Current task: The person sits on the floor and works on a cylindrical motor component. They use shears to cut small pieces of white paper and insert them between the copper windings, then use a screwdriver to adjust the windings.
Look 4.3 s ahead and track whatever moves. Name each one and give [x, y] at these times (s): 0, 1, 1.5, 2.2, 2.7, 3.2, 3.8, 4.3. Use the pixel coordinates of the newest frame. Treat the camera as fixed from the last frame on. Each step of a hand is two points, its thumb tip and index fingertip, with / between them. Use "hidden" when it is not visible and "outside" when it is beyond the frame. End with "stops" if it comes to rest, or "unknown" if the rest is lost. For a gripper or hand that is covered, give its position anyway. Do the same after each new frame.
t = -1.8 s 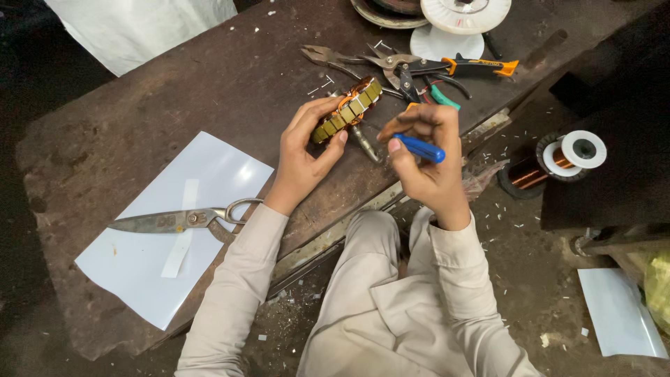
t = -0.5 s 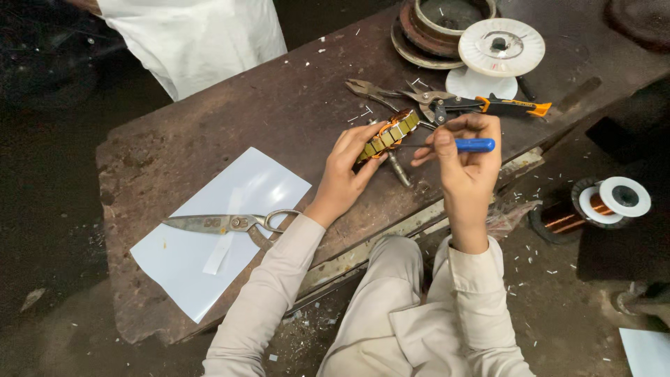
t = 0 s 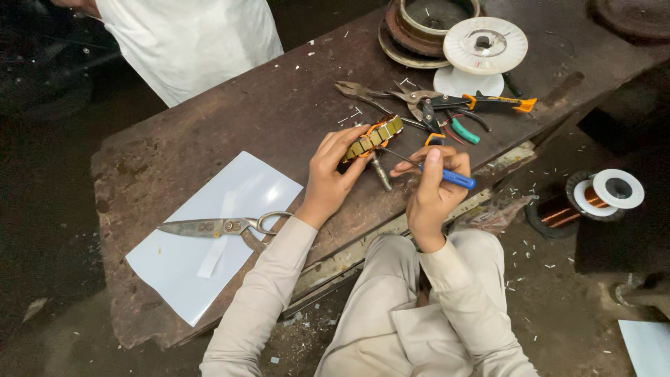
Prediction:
blue-handled screwdriver: [438, 171] [437, 165] [422, 162] [446, 169] [349, 214] hidden hidden [355, 178]
right hand: [434, 154]/[434, 161] [418, 154]/[428, 151] [401, 159]/[414, 156] [429, 163]/[441, 153] [350, 216]/[337, 198] [332, 217]/[332, 198] [370, 200]/[363, 191] [308, 258]/[307, 240]

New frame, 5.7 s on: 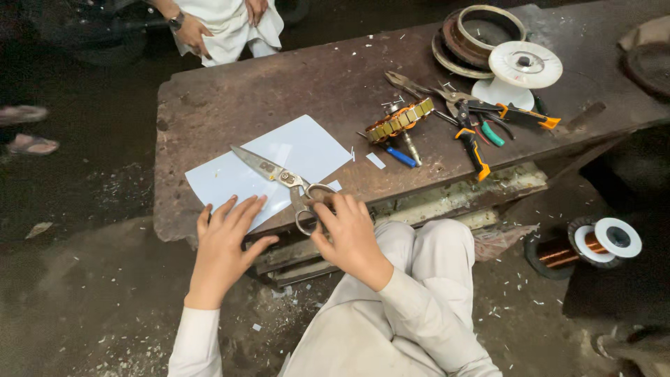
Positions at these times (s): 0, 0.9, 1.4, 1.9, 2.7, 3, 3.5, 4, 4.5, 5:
large metal shears: [283, 176] [296, 228] [260, 265] [269, 263] [274, 266] [278, 267] [277, 263] [277, 249] [272, 197] [256, 179]
long white paper strip: [274, 201] [267, 204] [241, 191] [266, 199] [275, 211] [275, 208] [271, 209] [260, 190] [239, 198] [239, 198]
small white paper piece: hidden hidden hidden hidden hidden hidden hidden [228, 221] [222, 239] [240, 239]
left hand: [274, 237]/[259, 199] [247, 226]/[248, 223] [204, 214]/[193, 206] [237, 226]/[228, 216] [236, 239]/[229, 231] [236, 240]/[230, 232] [231, 241]/[224, 232] [232, 226]/[227, 217] [221, 245]/[217, 237] [239, 246]/[233, 235]
right hand: [319, 228]/[314, 205] [316, 275]/[321, 266] [288, 308]/[284, 289] [287, 303]/[296, 294] [282, 301]/[281, 291] [280, 298]/[277, 286] [285, 301]/[283, 295] [284, 298]/[288, 294] [286, 247]/[293, 229] [268, 217]/[263, 201]

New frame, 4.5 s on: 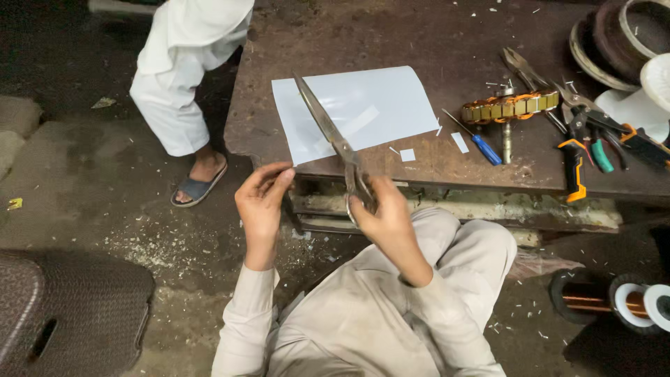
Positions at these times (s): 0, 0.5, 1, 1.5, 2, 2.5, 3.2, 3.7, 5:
copper-wound motor stator: [509, 108] [509, 108] [509, 108] [509, 108] [509, 108] [509, 108] [509, 108] [509, 108] [496, 116]
large metal shears: [341, 147] [334, 122] [333, 115] stops
small white paper piece: [292, 169] [309, 176] [301, 179] [296, 180] [293, 181] [301, 180] [324, 169] [356, 168] [523, 106]
left hand: [290, 174]/[287, 164] [307, 181]/[303, 169] [290, 185]/[294, 176] [288, 185]/[289, 177] [286, 179]/[286, 174] [298, 190]/[296, 168] [315, 179]/[317, 172] [346, 170]/[347, 162] [500, 118]/[507, 87]
right hand: [352, 199]/[364, 185] [349, 164]/[351, 145] [309, 181]/[306, 169] [302, 182]/[300, 174] [300, 187]/[298, 174] [311, 187]/[310, 169] [331, 173]/[332, 164] [366, 173]/[370, 165] [533, 121]/[539, 108]

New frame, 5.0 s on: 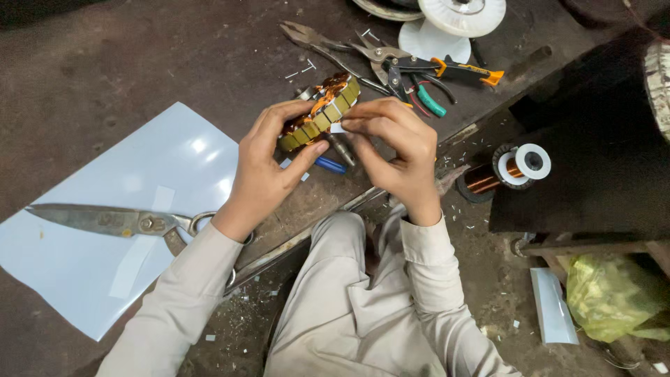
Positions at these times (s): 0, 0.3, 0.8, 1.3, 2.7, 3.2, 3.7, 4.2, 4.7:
copper-wound motor stator: [321, 113] [316, 115] [330, 108] [334, 107] [326, 121] [324, 122] [316, 121] [314, 125] [329, 108]
small white paper piece: [337, 128] [332, 131] [340, 121] [349, 112] [335, 128] [327, 123] [316, 121] [316, 126] [339, 107]
left hand: [323, 146]/[308, 107] [316, 143]/[311, 102] [329, 131]/[322, 98] [337, 124]/[335, 91] [337, 135]/[318, 105] [335, 136]/[316, 108] [324, 133]/[308, 102] [331, 143]/[316, 113] [337, 142]/[330, 93]
right hand: [356, 136]/[353, 125] [351, 141]/[343, 129] [359, 137]/[351, 127] [362, 133]/[355, 119] [326, 145]/[338, 85] [325, 146]/[335, 92] [324, 136]/[328, 87] [327, 146]/[334, 98] [337, 151]/[356, 80]

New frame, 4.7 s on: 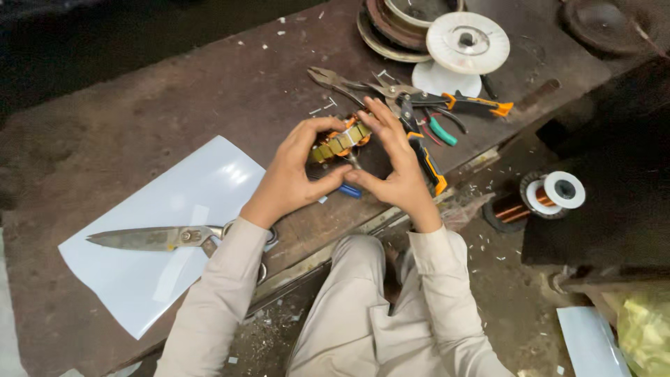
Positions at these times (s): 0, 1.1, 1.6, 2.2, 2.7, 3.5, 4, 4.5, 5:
copper-wound motor stator: [341, 140] [323, 137] stops
large metal shears: [184, 237] [189, 240] [208, 252] [266, 297] [247, 308] [252, 307] [232, 227] [204, 220] [204, 220]
long white paper strip: [178, 262] [178, 262] [193, 283] [191, 290] [219, 253] [226, 266] [222, 272] stops
small white paper piece: hidden hidden hidden hidden hidden [181, 304] [186, 305] [218, 317] [235, 345]
left hand: [345, 170]/[337, 128] [210, 336]/[173, 307] [186, 344]/[168, 322] [146, 322]/[133, 320] [178, 305]/[165, 295] [184, 309]/[172, 298] [184, 322]/[174, 310] [217, 323]/[211, 309] [229, 354]/[229, 341]
right hand: [347, 177]/[361, 116] [242, 291]/[233, 270] [266, 295]/[248, 271] [279, 352]/[289, 339] [255, 366]/[258, 334] [259, 349]/[263, 340] [264, 305]/[274, 273] [235, 328]/[231, 310] [243, 348]/[238, 338]

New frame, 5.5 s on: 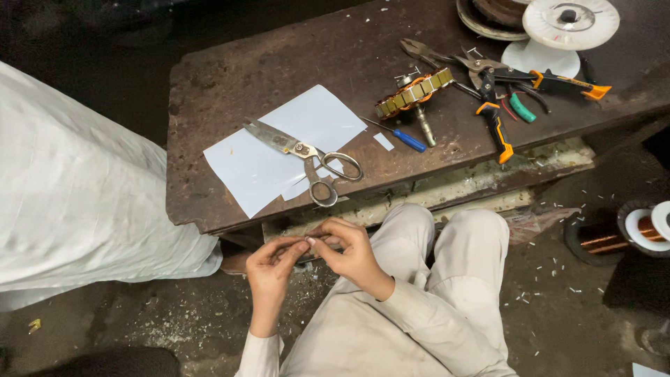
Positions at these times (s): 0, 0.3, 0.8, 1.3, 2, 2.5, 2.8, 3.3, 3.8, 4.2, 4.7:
copper-wound motor stator: [414, 93] [414, 93] [414, 93] [414, 93] [414, 93] [414, 93] [414, 93] [440, 101] [441, 97] stops
small white paper piece: [309, 241] [305, 238] [307, 236] [314, 235] [317, 232] [344, 218] [366, 207] [446, 106] [443, 97] [442, 98] [440, 92]
left hand: [303, 247]/[302, 239] [299, 239]/[299, 232] [302, 244]/[298, 229] [309, 243]/[311, 233] [309, 234]/[308, 230] [334, 224]/[334, 218] [358, 207]/[356, 203] [425, 119]/[429, 88] [423, 108]/[420, 96] [411, 109]/[429, 95] [414, 107]/[429, 94]
right hand: [313, 242]/[310, 236] [310, 244]/[307, 238] [315, 242]/[313, 231] [321, 238]/[323, 232] [321, 237]/[322, 227] [345, 226]/[348, 215] [367, 213]/[372, 198] [455, 111]/[460, 104] [453, 107]/[454, 98] [455, 110]/[453, 103] [442, 105]/[444, 98]

